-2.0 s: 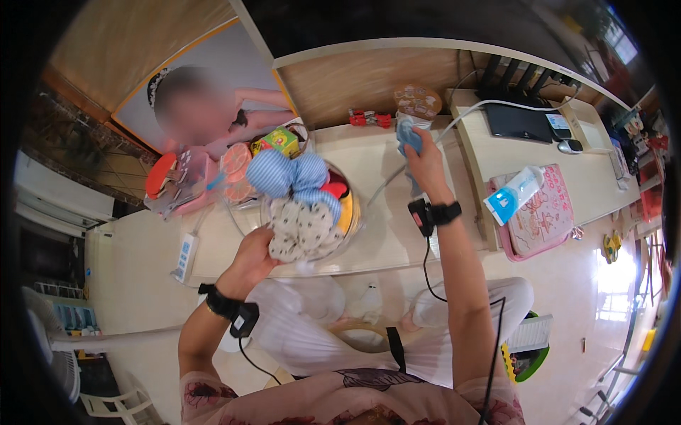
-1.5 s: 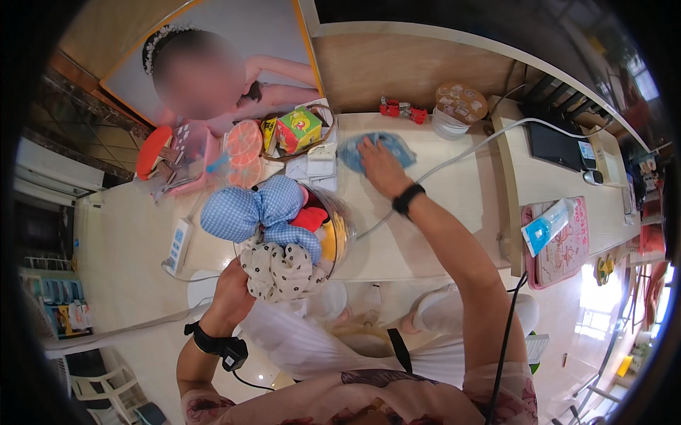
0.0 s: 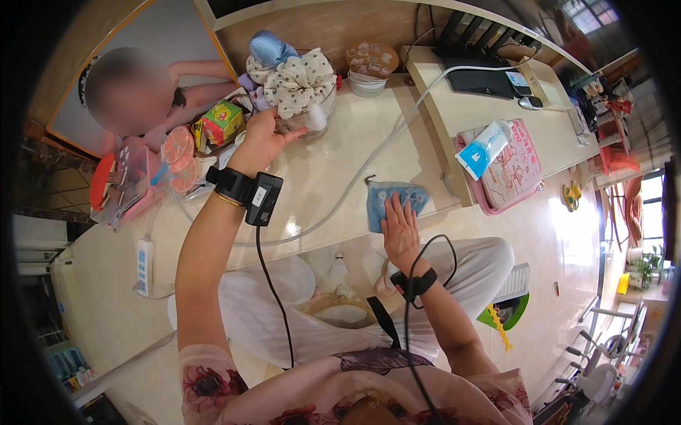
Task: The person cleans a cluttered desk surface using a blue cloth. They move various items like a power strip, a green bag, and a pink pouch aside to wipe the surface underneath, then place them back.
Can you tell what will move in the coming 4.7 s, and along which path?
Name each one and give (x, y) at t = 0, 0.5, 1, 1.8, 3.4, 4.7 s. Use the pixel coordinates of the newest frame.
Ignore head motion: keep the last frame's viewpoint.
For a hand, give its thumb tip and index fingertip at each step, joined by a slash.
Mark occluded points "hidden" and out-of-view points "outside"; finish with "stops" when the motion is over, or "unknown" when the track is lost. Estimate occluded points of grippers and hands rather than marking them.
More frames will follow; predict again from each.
blue cleaning cloth: (394, 203) (401, 104) (407, 116) (390, 175) (435, 180) (339, 195)
white power strip cable: (356, 178) (356, 178) (343, 168) (327, 160) (318, 145) (318, 145)
round white and blue case: hidden hidden hidden (440, 176) (322, 180) (271, 177)
left hand: (281, 107)/(291, 100) (286, 130)/(288, 135) (333, 186)/(333, 177) (322, 179)/(321, 169) (316, 199)/(321, 161) (263, 200)/(259, 167)
right hand: (386, 221)/(390, 202) (397, 112)/(394, 97) (398, 128)/(402, 115) (379, 190)/(385, 170) (441, 196)/(446, 184) (345, 216)/(339, 195)

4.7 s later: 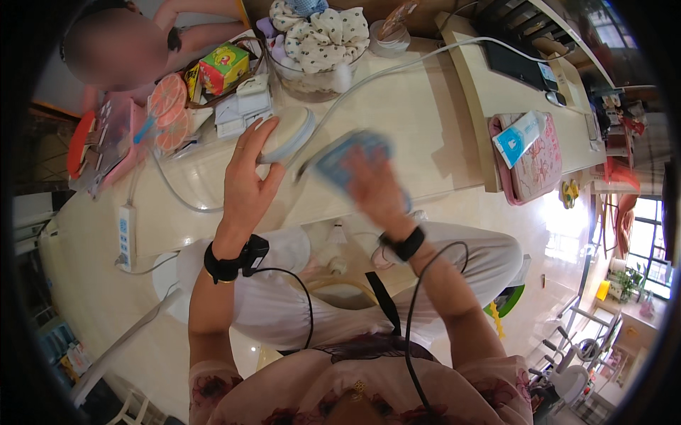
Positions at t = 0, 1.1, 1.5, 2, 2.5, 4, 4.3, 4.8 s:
blue cleaning cloth: (353, 161) (448, 147) (458, 153) (297, 182) (210, 208) (559, 330) (498, 328) (480, 319)
white power strip cable: (332, 108) (332, 108) (338, 133) (236, 113) (228, 120) (312, 116) stops
round white and blue case: (286, 135) (439, 94) hidden hidden hidden hidden hidden hidden
green bag filled with items: (508, 299) (508, 299) (508, 299) (508, 299) (508, 299) (508, 299) (491, 277) (484, 277)
left hand: (271, 161)/(271, 121) (435, 106)/(445, 86) (347, 151)/(348, 142) (210, 115)/(214, 104) (206, 122)/(220, 109) (502, 277)/(501, 267) (496, 253)/(480, 246) (477, 257)/(470, 257)
right hand: (358, 185)/(353, 161) (452, 159)/(464, 152) (459, 161)/(470, 155) (286, 205)/(287, 175) (175, 225)/(169, 220) (577, 338)/(576, 322) (518, 309)/(504, 318) (497, 310)/(492, 313)

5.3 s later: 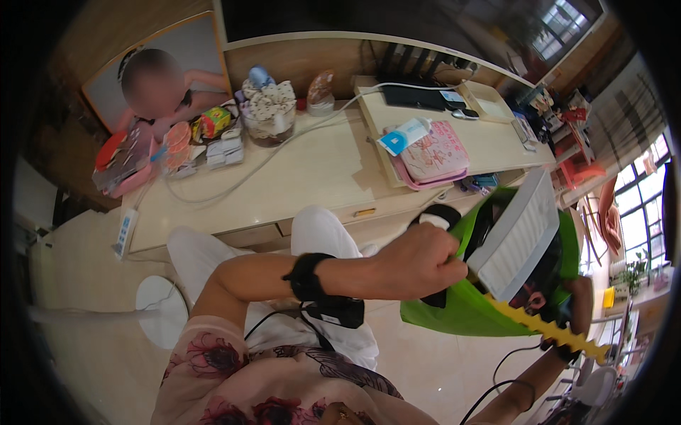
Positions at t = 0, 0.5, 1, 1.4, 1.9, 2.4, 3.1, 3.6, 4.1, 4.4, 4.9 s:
blue cleaning cloth: (555, 319) (466, 167) (401, 104) (406, 110) (485, 172) (510, 199) (484, 141) (462, 142) (498, 133) (507, 139) (507, 139)
green bag filled with items: (500, 266) (347, 142) (337, 114) (334, 124) (326, 114) stops
pink zippered pouch: (430, 153) (430, 153) (430, 153) (430, 153) (430, 153) (430, 153) (422, 159) (433, 195) (396, 202) (448, 180) (429, 158)
white and blue toothpaste tube: (404, 136) (404, 136) (404, 136) (404, 136) (404, 136) (404, 136) (411, 134) (399, 163) (349, 174) (401, 131) (388, 140)
round yellow-rimmed stool: (458, 292) (458, 292) (458, 292) (458, 292) (458, 292) (458, 292) (458, 292) (458, 292) (458, 292) (458, 292) (427, 300)
left hand: (451, 265)/(430, 265) (265, 88)/(274, 110) (276, 79)/(276, 85) (268, 77)/(272, 85) (238, 199)/(239, 198) (400, 171)/(385, 182) (402, 172)/(392, 169) (391, 235)/(377, 218) (353, 261)/(336, 241) (397, 197)/(382, 181) (385, 187)/(377, 174)
right hand: (566, 289)/(565, 282) (462, 138)/(460, 111) (411, 94)/(400, 80) (419, 86)/(406, 73) (508, 136)/(490, 135) (518, 177)/(509, 173) (475, 145)/(473, 134) (459, 153)/(451, 144) (495, 136)/(494, 126) (431, 265)/(423, 261) (419, 305)/(415, 306)

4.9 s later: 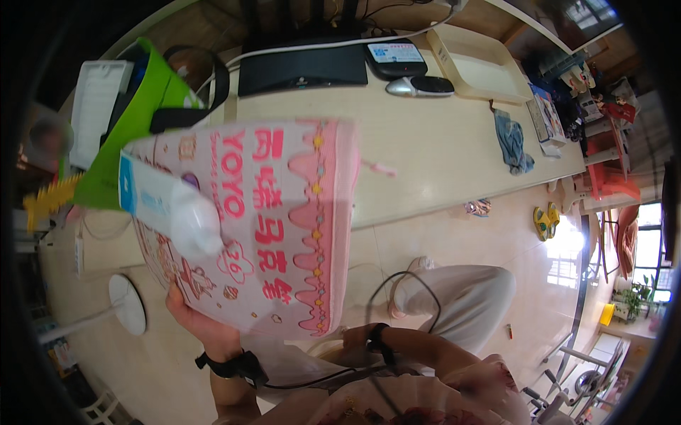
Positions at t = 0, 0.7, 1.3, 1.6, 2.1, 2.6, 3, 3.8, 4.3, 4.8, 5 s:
blue cleaning cloth: (512, 142) (512, 142) (391, 145) (302, 103) (370, 186) (281, 191) (257, 206) (403, 145) (402, 143) (388, 134) (275, 124)
pink zippered pouch: (255, 225) (252, 248) (194, 359) (187, 350) (177, 357) (171, 355) (172, 356) (136, 289) (123, 259) (134, 256) (134, 256)
white and blue toothpaste tube: (170, 208) (206, 181) (159, 316) (154, 297) (149, 301) (145, 289) (148, 287) (121, 267) (104, 233) (115, 213) (92, 217)
round yellow-rimmed stool: (335, 351) (344, 334) stops
left hand: (172, 284)/(185, 248) (180, 260)/(190, 231) (164, 353)/(170, 319) (161, 340)/(166, 304) (160, 346)/(161, 310) (157, 338)/(156, 305) (160, 338)/(160, 307) (138, 288)/(139, 275) (124, 253)/(138, 254) (108, 222)/(104, 212) (95, 226)/(91, 221)
right hand: (338, 345)/(337, 341) (441, 188)/(438, 181) (394, 158)/(387, 135) (289, 117)/(286, 99) (373, 204)/(352, 183) (298, 200)/(277, 185) (261, 229)/(239, 221) (407, 149)/(393, 128) (412, 151)/(398, 130) (381, 144)/(369, 120) (277, 136)/(266, 116)

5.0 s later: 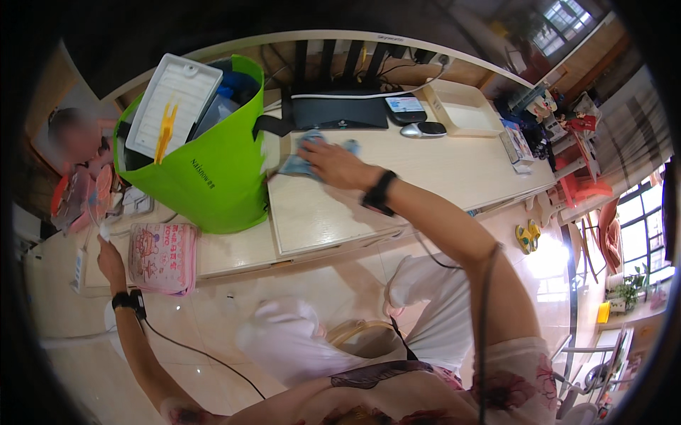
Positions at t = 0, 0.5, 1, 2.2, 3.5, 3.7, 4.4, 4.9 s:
blue cleaning cloth: (316, 156) (387, 177) (455, 174) (369, 220) (475, 171) (491, 187) stops
white and blue toothpaste tube: (104, 232) (208, 254) (396, 207) (490, 253) (346, 270) (386, 236) (429, 169) (425, 137)
left hand: (106, 242)/(100, 238) (198, 253)/(185, 233) (377, 188)/(368, 181) (454, 222)/(444, 174) (320, 243)/(317, 231) (362, 210)/(366, 203) (364, 188)/(355, 178) (165, 265)/(174, 263)
right hand: (315, 166)/(303, 150) (383, 192)/(371, 176) (442, 181)/(443, 167) (352, 233)/(349, 215) (470, 175)/(471, 160) (454, 181)/(457, 152) (431, 173)/(414, 163) (431, 146)/(417, 149)

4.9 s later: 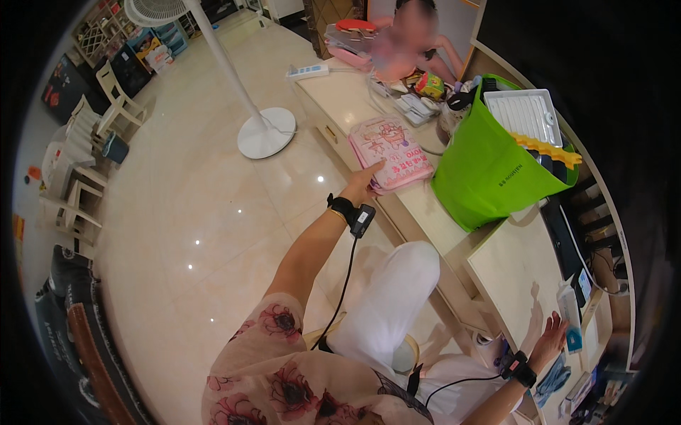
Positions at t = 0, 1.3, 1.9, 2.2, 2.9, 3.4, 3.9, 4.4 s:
blue cleaning cloth: (552, 380) (552, 380) (552, 380) (552, 380) (552, 380) (552, 380) (551, 371) (427, 325)
pink zippered pouch: (389, 153) (345, 98) (359, 110) stops
white and blue toothpaste tube: (569, 316) (588, 352) (569, 339) (559, 340) (556, 359) (557, 348) (532, 275) (433, 179)
left hand: (382, 161)/(380, 166) (335, 100)/(334, 105) (446, 212)/(426, 204) (455, 204)/(444, 207) (439, 276)/(443, 277) (469, 306)/(478, 291) (531, 284)/(531, 269) (431, 188)/(429, 186)
right hand: (565, 324)/(557, 316) (578, 353)/(576, 346) (569, 344)/(565, 337) (557, 345)/(553, 339) (556, 363)/(551, 356) (548, 353)/(542, 352) (554, 366)/(565, 361) (436, 322)/(436, 320)

